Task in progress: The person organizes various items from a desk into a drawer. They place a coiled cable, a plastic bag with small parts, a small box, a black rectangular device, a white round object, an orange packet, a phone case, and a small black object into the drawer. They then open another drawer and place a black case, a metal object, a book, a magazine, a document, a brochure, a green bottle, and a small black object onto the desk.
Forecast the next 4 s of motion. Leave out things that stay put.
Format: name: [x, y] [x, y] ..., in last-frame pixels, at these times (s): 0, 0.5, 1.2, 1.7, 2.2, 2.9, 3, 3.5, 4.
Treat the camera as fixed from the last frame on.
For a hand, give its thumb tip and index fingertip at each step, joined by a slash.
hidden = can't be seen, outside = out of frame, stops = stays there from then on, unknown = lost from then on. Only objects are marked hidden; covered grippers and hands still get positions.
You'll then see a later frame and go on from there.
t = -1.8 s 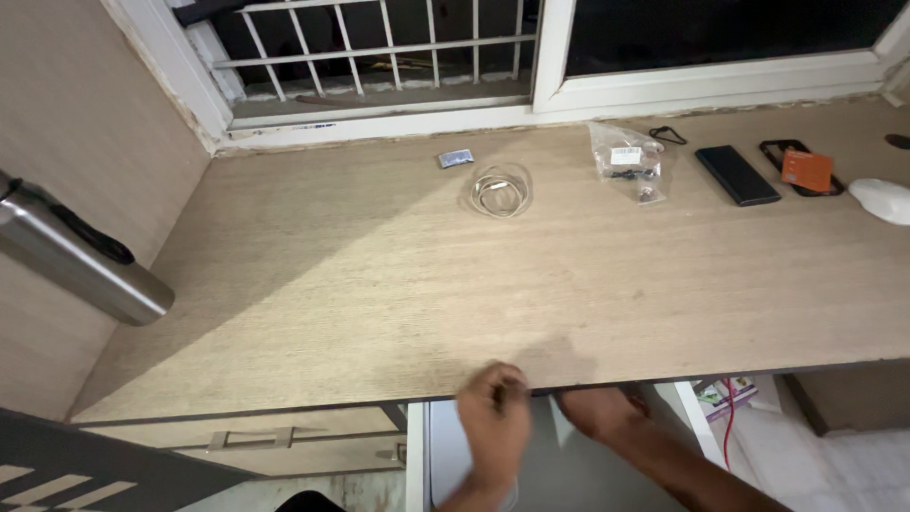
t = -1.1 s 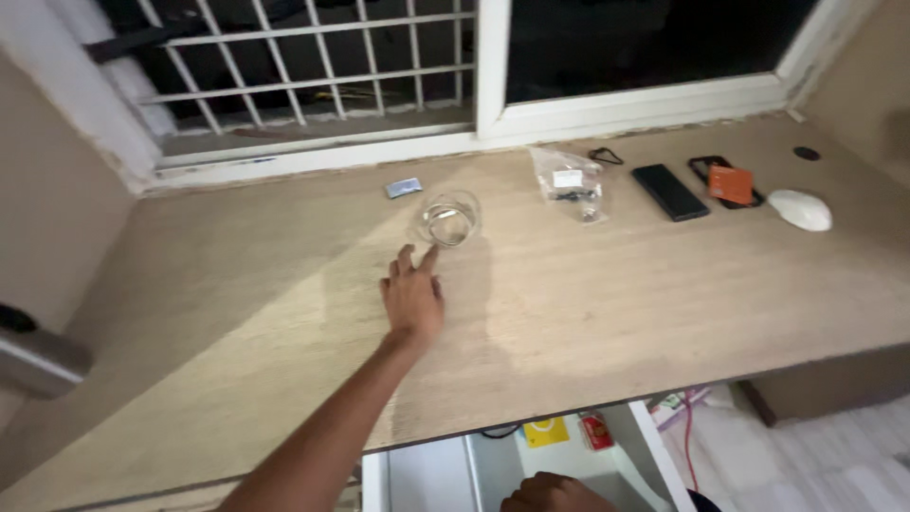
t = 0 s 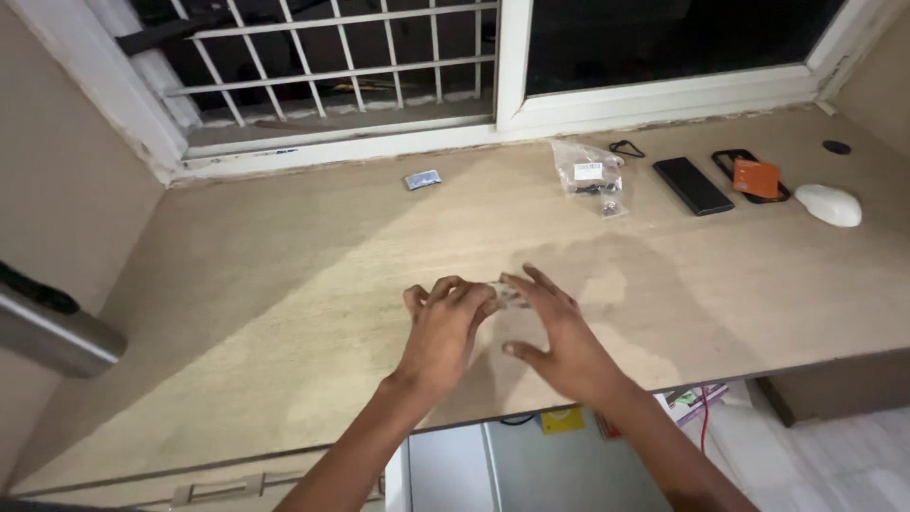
coiled white cable: [503, 294] [528, 368] [582, 483] [542, 433] [543, 420] hidden hidden hidden hidden
left hand: [475, 317]/[487, 298] [489, 344]/[508, 369] [543, 447]/[548, 480] [502, 392]/[504, 395] [521, 402]/[525, 405] [512, 399]/[507, 394] [512, 402]/[509, 396] [521, 413]/[511, 395] [529, 428]/[501, 395]
right hand: [512, 343]/[509, 285] [588, 302]/[550, 347] [601, 441]/[580, 457] [564, 403]/[562, 375] [556, 366]/[558, 352] [539, 408]/[537, 403] [540, 411]/[538, 409] [555, 432]/[545, 431] [562, 423]/[560, 426]

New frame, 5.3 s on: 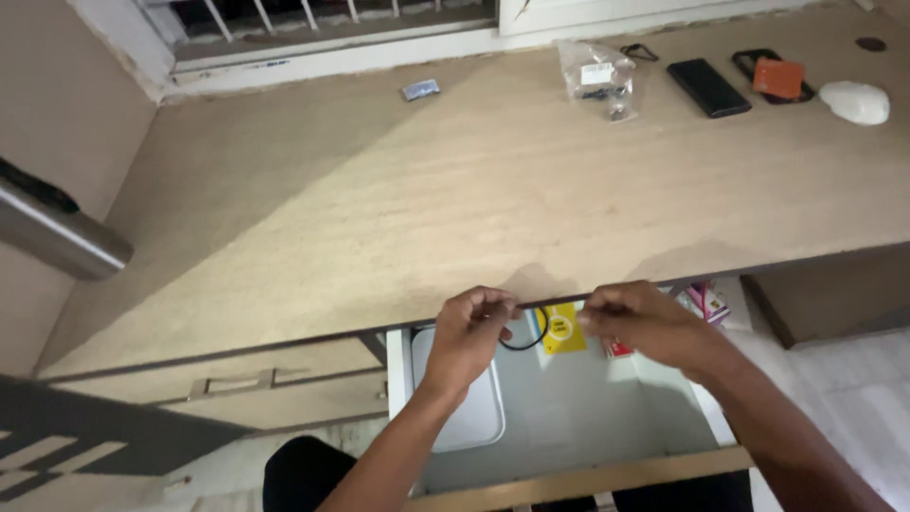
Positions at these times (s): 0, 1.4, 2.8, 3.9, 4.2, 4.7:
large clear parts bag with white label: [596, 74] [596, 74] [507, 112] [520, 336] [534, 345] [526, 339]
left hand: [507, 306]/[516, 304] [508, 151]/[510, 147] [508, 128]/[491, 117] [519, 366]/[508, 361] [516, 369]/[507, 356] [500, 356]/[508, 337]
right hand: [582, 322]/[582, 330] [613, 135]/[614, 122] [544, 110]/[547, 85] [560, 355]/[559, 327] [573, 370]/[566, 363] [562, 331]/[547, 337]

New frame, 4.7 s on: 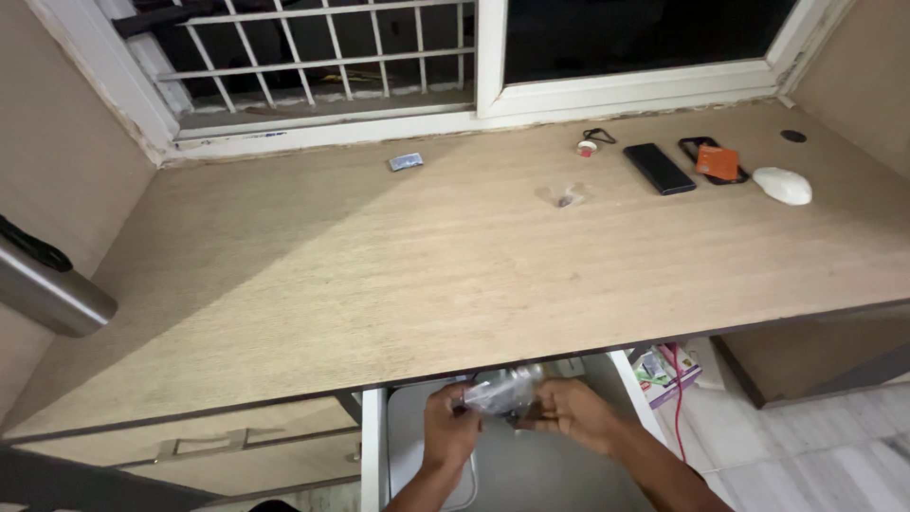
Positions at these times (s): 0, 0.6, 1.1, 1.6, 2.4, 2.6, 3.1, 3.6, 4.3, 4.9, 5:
large clear parts bag with white label: [502, 394] [515, 412] [530, 377] [517, 375] stops
small clear plastic bag: [566, 196] [566, 196] [566, 196] [566, 196] [566, 196] [566, 196] [566, 196] [530, 228] [506, 289] [487, 436] [492, 443]
left hand: [477, 411]/[485, 391] [490, 406]/[498, 411] [509, 392]/[496, 375] [504, 389]/[501, 382] [510, 412]/[506, 405] [490, 354]/[490, 352] [514, 262]/[517, 256] [524, 227]/[499, 219] [494, 273]/[494, 258] [488, 419]/[485, 404] [489, 438]/[487, 422]
right hand: [537, 385]/[524, 391] [530, 408]/[532, 390] [548, 371]/[551, 368] [537, 393]/[536, 395] [537, 418]/[524, 407] [545, 380]/[529, 372] [566, 203]/[567, 172] [552, 219]/[539, 201] [516, 272]/[504, 249] [510, 420]/[497, 407] [514, 434]/[499, 420]

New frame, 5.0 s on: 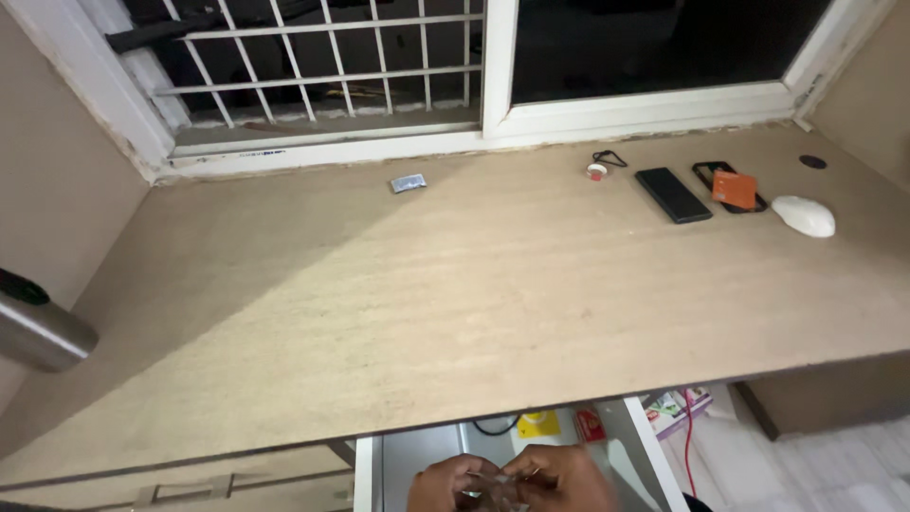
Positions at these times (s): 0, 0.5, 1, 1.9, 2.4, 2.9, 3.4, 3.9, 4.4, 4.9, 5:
small clear plastic bag: [496, 492] outside [543, 441] [551, 457] [556, 464] hidden hidden hidden hidden hidden hidden
left hand: [494, 492]/[492, 472] outside [546, 457]/[551, 458] [564, 495]/[563, 453] [560, 501]/[549, 473] [485, 418]/[492, 407] [406, 330]/[415, 331] [387, 204]/[392, 195] [402, 191]/[404, 185] [394, 193]/[401, 187] [404, 194]/[410, 187]
right hand: [521, 488]/[505, 471] outside/[523, 502] [564, 439]/[547, 416] [575, 455]/[570, 456] [573, 474]/[573, 455] [527, 443]/[526, 435] [484, 366]/[481, 355] [469, 319]/[463, 311] [465, 287]/[458, 281] [466, 279]/[461, 272] [465, 275]/[461, 268]

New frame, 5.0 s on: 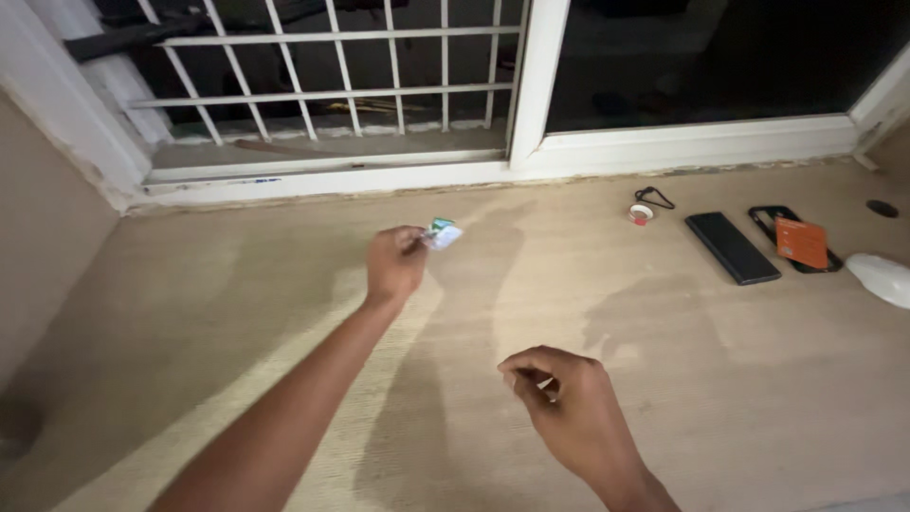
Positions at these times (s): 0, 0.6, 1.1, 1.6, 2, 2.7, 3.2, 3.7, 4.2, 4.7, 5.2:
green and silver sachet strip: [442, 235] [506, 398] [550, 486] outside outside outside outside outside outside outside outside
left hand: [423, 244]/[430, 235] [507, 385]/[515, 365] [535, 481]/[544, 482] outside outside outside outside outside outside outside outside
right hand: [511, 377]/[504, 365] [518, 380]/[528, 309] [561, 443]/[557, 412] outside outside outside outside outside outside outside outside

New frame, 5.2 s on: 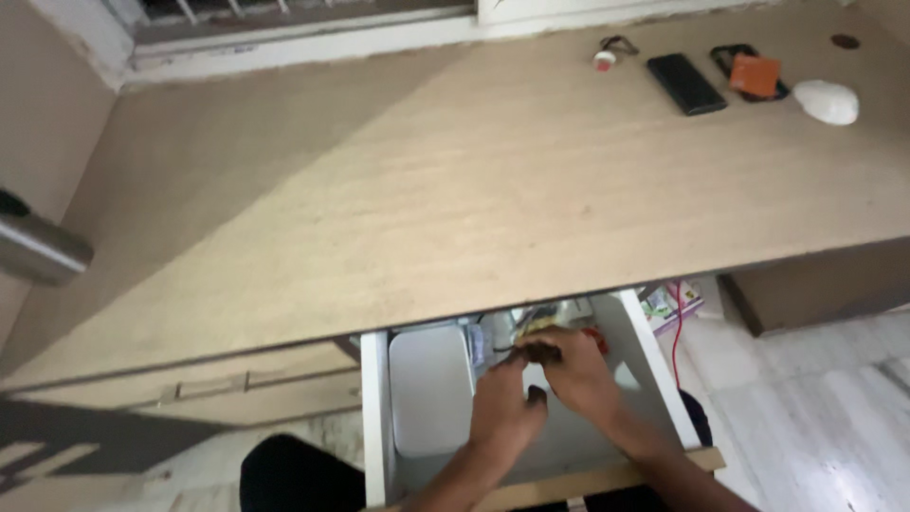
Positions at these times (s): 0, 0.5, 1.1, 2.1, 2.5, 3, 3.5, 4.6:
black rectangular power bank: [685, 84] [685, 84] [685, 84] [686, 78] [668, 98] [628, 134] [538, 201] [534, 363]
left hand: [536, 391]/[533, 358] [605, 289]/[616, 276] [702, 174]/[705, 171] [664, 120]/[678, 116] [668, 104]/[656, 113] [593, 102]/[571, 69] [512, 238]/[505, 198] [517, 407]/[493, 339]
right hand: [549, 354]/[522, 339] [619, 285]/[609, 272] [721, 183]/[712, 176] [690, 106]/[720, 76] [685, 117]/[689, 109] [665, 149]/[664, 132] [583, 157]/[586, 136] [579, 401]/[559, 329]

